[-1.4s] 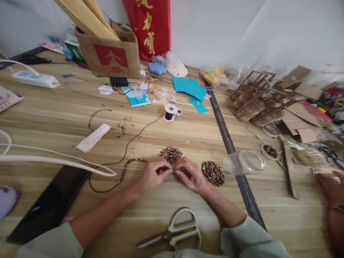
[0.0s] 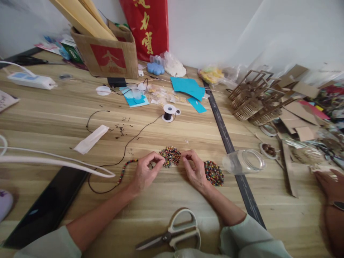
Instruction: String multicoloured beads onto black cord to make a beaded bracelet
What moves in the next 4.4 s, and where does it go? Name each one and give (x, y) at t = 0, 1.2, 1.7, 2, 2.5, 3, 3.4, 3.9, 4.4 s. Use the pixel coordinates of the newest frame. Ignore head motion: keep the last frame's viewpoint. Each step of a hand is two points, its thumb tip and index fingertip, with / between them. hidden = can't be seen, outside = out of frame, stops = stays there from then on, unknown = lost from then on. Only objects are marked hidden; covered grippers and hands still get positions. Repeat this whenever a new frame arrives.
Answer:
left hand: (163, 160)/(164, 164) (168, 167)/(169, 170) (171, 180)/(170, 184) (171, 181)/(169, 184) (167, 166)/(169, 169) (168, 167)/(170, 170) stops
right hand: (184, 158)/(181, 158) (177, 159)/(172, 157) (178, 159)/(174, 160) (179, 162)/(176, 160) (175, 167)/(172, 166) (175, 169)/(171, 168) (175, 169)/(173, 168) (175, 169)/(173, 170) (174, 171)/(172, 171)

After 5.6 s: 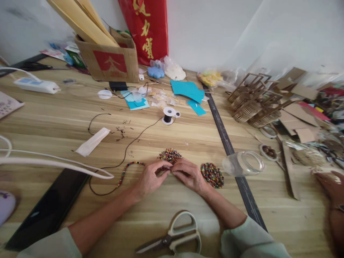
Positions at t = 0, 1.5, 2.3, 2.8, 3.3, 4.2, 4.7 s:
right hand: (174, 173)/(171, 173) (178, 171)/(175, 168) (174, 167)/(171, 167) (175, 166)/(172, 166) (174, 171)/(172, 170) stops

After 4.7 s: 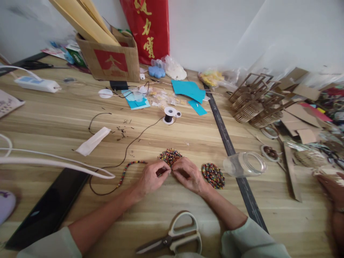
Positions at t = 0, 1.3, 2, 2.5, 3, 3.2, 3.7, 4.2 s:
left hand: (168, 170)/(170, 174) (168, 172)/(170, 174) (169, 171)/(170, 174) (168, 171)/(171, 173) (169, 170)/(171, 171) (169, 171)/(171, 170) (168, 171)/(172, 169) (160, 167)/(171, 166)

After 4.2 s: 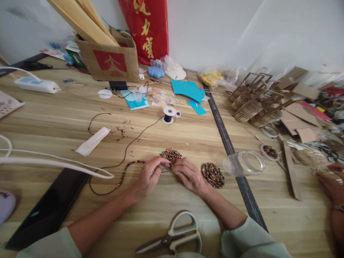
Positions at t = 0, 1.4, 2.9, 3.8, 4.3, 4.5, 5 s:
left hand: (160, 166)/(170, 166) (171, 171)/(172, 174) (165, 164)/(164, 166) (163, 163)/(164, 166) (156, 155)/(154, 157) (157, 157)/(157, 160) (157, 164)/(159, 168)
right hand: (176, 173)/(171, 172) (174, 173)/(172, 174) (172, 168)/(170, 169) (176, 166)/(174, 167) stops

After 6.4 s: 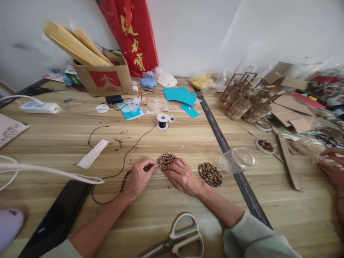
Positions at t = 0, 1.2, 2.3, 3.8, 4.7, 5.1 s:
black cord strung with beads: (127, 174) (129, 173) (120, 182) (127, 172) stops
left hand: (157, 164)/(157, 167) (158, 164)/(158, 167) (146, 157)/(145, 158) (160, 169)/(165, 163) (166, 175)/(168, 178) (165, 175)/(167, 179)
right hand: (168, 176)/(164, 176) (194, 205)/(191, 206) (152, 168)/(151, 169) (165, 159)/(163, 160) (171, 170)/(167, 172) (168, 174)/(169, 181)

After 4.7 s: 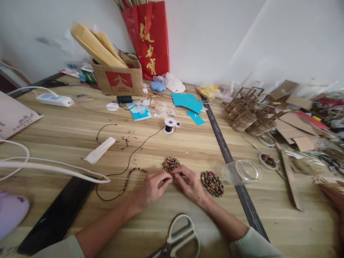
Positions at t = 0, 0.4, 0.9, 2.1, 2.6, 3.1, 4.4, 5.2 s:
black cord strung with beads: (132, 171) (131, 171) (148, 174) (137, 168) (132, 169) (137, 165) (135, 169) (137, 169)
left hand: (171, 179)/(172, 182) (170, 178)/(171, 182) (154, 157)/(158, 158) (135, 172)/(135, 167) (120, 195)/(118, 195) (139, 183)/(140, 182) (172, 176)/(173, 178) (172, 176)/(174, 178)
right hand: (176, 174)/(172, 175) (172, 178)/(173, 185) (178, 182)/(180, 190) (173, 188)/(172, 192) (174, 189)/(173, 193) (173, 189)/(172, 192) (177, 177)/(174, 176) (178, 176)/(176, 176)

